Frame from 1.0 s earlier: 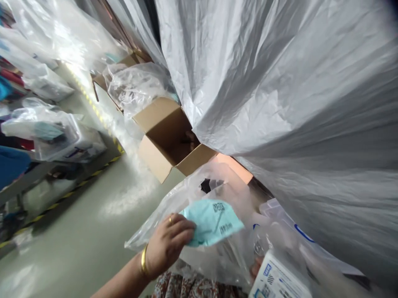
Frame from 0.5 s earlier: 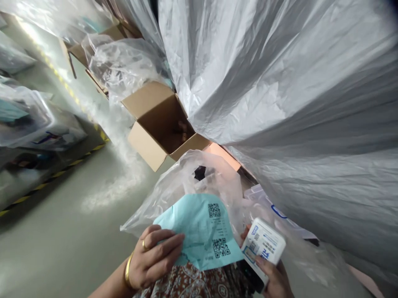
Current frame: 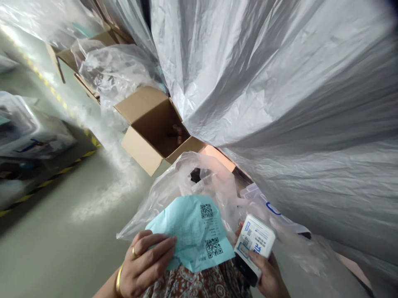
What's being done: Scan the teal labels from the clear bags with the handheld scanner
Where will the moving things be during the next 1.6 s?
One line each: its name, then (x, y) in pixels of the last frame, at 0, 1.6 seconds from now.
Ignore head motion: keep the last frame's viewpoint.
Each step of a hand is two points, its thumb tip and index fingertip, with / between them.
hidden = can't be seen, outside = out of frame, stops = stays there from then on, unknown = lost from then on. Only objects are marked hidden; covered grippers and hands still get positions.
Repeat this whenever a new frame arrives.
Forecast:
teal QR label: (190, 232) (184, 189)
clear plastic bag: (187, 195) (195, 203)
left hand: (161, 257)/(172, 251) (179, 195)/(184, 196)

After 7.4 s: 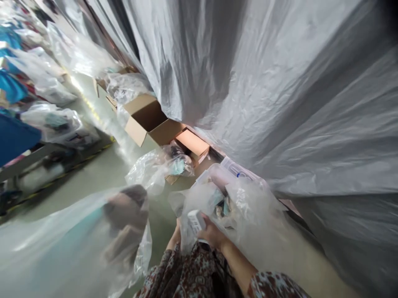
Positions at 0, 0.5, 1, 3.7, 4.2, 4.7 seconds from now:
white handheld scanner: (197, 225) (187, 234) (192, 213) hidden (238, 220) (233, 219)
clear plastic bag: (196, 207) (188, 207) (183, 198) hidden (192, 195) (191, 193)
right hand: (199, 227)/(200, 216) (183, 232)/(185, 233) (189, 211)/(190, 211) unknown

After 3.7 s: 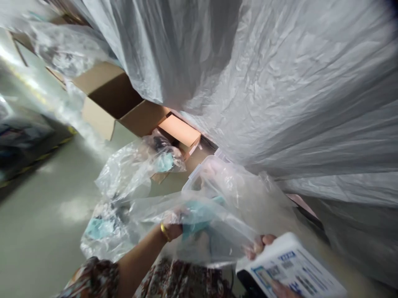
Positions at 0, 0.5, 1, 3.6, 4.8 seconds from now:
white handheld scanner: hidden (268, 275) (260, 274) hidden outside
teal QR label: hidden hidden (158, 244) hidden (189, 167)
clear plastic bag: hidden (188, 235) (186, 232) (197, 192) (197, 192)
clear plastic bag: (255, 203) (255, 203) (255, 203) hidden (245, 232)

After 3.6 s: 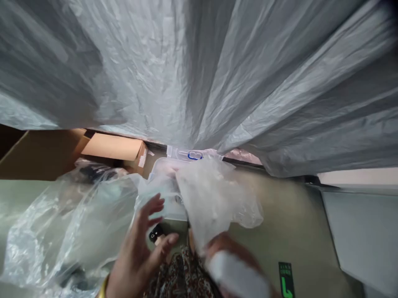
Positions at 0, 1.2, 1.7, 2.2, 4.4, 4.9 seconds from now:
white handheld scanner: hidden (251, 223) (252, 225) (253, 227) (240, 226) (225, 248)
teal QR label: hidden hidden hidden hidden (177, 272) (181, 191)
clear plastic bag: hidden (191, 226) (186, 229) (179, 232) (167, 218) (171, 211)
left hand: (170, 225)/(158, 196) (199, 228)/(204, 231) unknown

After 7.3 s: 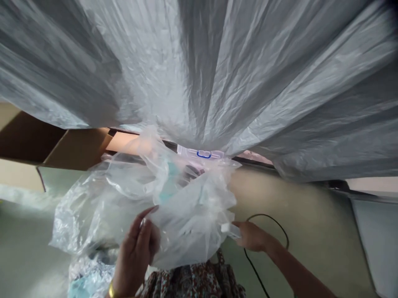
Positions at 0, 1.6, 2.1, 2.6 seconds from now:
white handheld scanner: (232, 231) hidden (270, 257) (264, 243)
teal QR label: hidden hidden (178, 260) (150, 271)
clear plastic bag: (193, 219) hidden (183, 275) (188, 244)

